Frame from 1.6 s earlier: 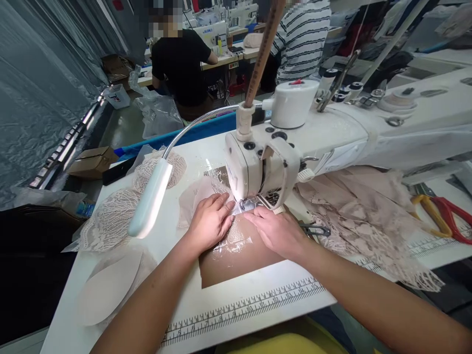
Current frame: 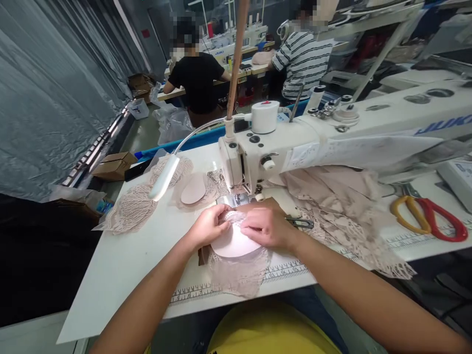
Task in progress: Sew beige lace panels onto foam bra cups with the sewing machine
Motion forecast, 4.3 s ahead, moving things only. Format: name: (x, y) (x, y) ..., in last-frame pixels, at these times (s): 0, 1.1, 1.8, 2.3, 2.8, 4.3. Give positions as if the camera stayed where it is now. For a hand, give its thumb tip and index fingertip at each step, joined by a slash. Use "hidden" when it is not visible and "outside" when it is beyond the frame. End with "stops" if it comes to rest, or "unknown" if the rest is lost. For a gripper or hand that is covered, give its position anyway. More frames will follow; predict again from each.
foam bra cup with beige lace: (237, 251) (237, 246) (226, 238) (227, 237) (224, 235) (222, 228)
left hand: (229, 223)/(234, 214) (236, 220)/(239, 211) (228, 216)/(237, 208) (239, 227)/(241, 217) (234, 223)/(237, 212) (231, 216)/(241, 207)
right hand: (246, 225)/(252, 235) (247, 216)/(245, 214) (251, 210)/(247, 211) (251, 215)/(248, 221) (251, 215)/(245, 218) (249, 211)/(241, 209)

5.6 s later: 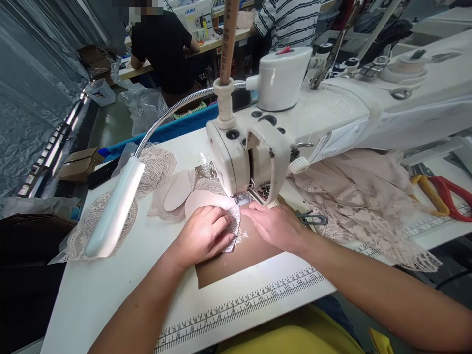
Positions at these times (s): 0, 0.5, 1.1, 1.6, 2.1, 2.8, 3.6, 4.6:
left hand: (232, 234)/(231, 224) (225, 225)/(226, 229) (225, 227)/(238, 215) (230, 226)/(239, 211) (235, 228)/(237, 209) (235, 231)/(232, 230) (231, 225)/(228, 231) (234, 240)/(243, 233)
right hand: (254, 215)/(244, 217) (254, 216)/(242, 216) (255, 218)/(243, 217) (255, 217)/(242, 216) (255, 218)/(242, 213) (256, 224)/(245, 225) (251, 240)/(247, 239) (257, 239)/(247, 239)

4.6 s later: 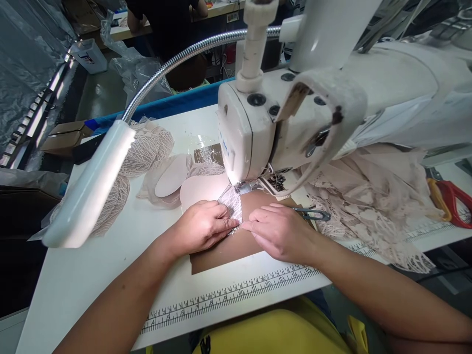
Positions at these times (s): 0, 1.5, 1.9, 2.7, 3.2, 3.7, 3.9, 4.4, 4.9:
foam bra cup with beige lace: (170, 179) (170, 179) (170, 179) (222, 218) (210, 216) (212, 213) (212, 210) (204, 202) (204, 186)
foam bra cup with beige lace: (211, 199) (209, 190) (203, 183) (157, 198) stops
left hand: (232, 229)/(242, 223) (231, 210)/(239, 200) (227, 202)/(235, 195) (230, 218)/(229, 210) (239, 222)/(244, 205) (239, 222)/(242, 205) (237, 218)/(240, 200) (228, 210)/(237, 201) (218, 197)/(227, 187)
right hand: (257, 230)/(245, 229) (255, 209)/(243, 205) (258, 207)/(239, 198) (260, 204)/(246, 200) (254, 211)/(248, 214) (259, 224)/(256, 227) (257, 223)/(256, 226) (257, 217)/(246, 215) (252, 208)/(239, 202)

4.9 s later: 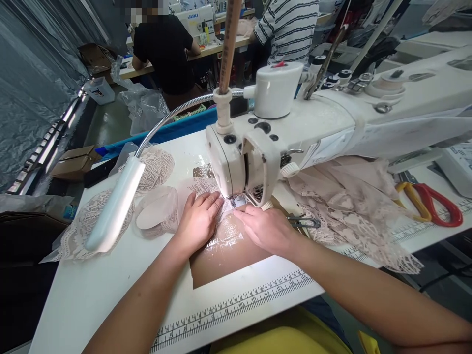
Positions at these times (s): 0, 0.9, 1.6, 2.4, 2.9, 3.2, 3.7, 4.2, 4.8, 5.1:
foam bra cup with beige lace: (202, 202) (228, 272) (221, 281) (220, 305) (223, 307) (234, 279) (232, 256) (226, 249) (221, 243) (218, 237)
small dark thread snips: (306, 222) (281, 215) (237, 232) (239, 243) (234, 247) (251, 231) (245, 225) stops
left hand: (215, 211)/(223, 201) (223, 263)/(228, 233) (222, 244)/(226, 237) (228, 257)/(222, 264) (233, 257)/(228, 262) (209, 242)/(199, 249) (220, 216)/(225, 212) (222, 224)/(230, 206) (224, 224)/(236, 211) (227, 222)/(232, 208)
right hand: (247, 220)/(235, 215) (296, 220)/(283, 216) (247, 233)/(230, 223) (230, 247)/(227, 243) (225, 255)/(227, 240) (242, 232)/(246, 232) (248, 226)/(237, 220) (248, 225)/(238, 215) stops

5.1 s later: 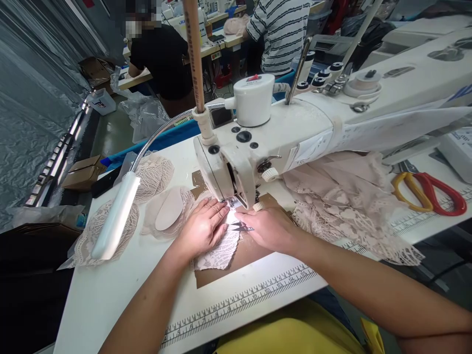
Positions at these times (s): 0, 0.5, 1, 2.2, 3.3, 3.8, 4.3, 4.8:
foam bra cup with beige lace: (217, 239) (215, 232) (215, 243) (237, 305) (269, 290) stops
foam bra cup with beige lace: (169, 211) (169, 211) (169, 211) (169, 211) (196, 233) (204, 264) (208, 279) (210, 285)
small dark thread snips: (241, 227) (240, 226) (245, 220) (243, 245) (256, 256) (223, 232) (223, 236) (225, 233)
left hand: (226, 224)/(230, 210) (221, 219)/(227, 212) (223, 230)/(225, 212) (229, 255)/(233, 252) (189, 222)/(188, 220) (192, 244)/(199, 227) (215, 249)/(211, 239) (213, 248)/(212, 255)
right hand: (246, 227)/(235, 216) (246, 225)/(234, 214) (244, 222)/(233, 214) (235, 251)/(223, 244) (264, 249)/(263, 260) (209, 242)/(217, 243) (212, 246)/(211, 246) (220, 240)/(213, 235)

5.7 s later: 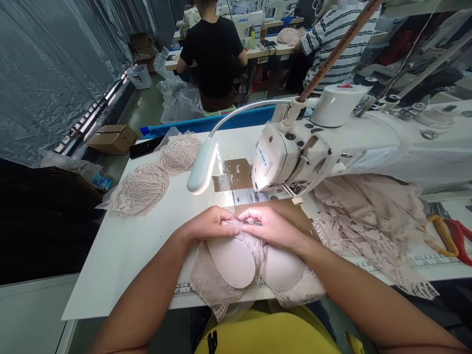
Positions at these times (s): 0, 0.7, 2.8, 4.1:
left hand: (238, 235)/(236, 234) (237, 226)/(236, 223) (210, 193)/(225, 207) (158, 198)/(151, 180)

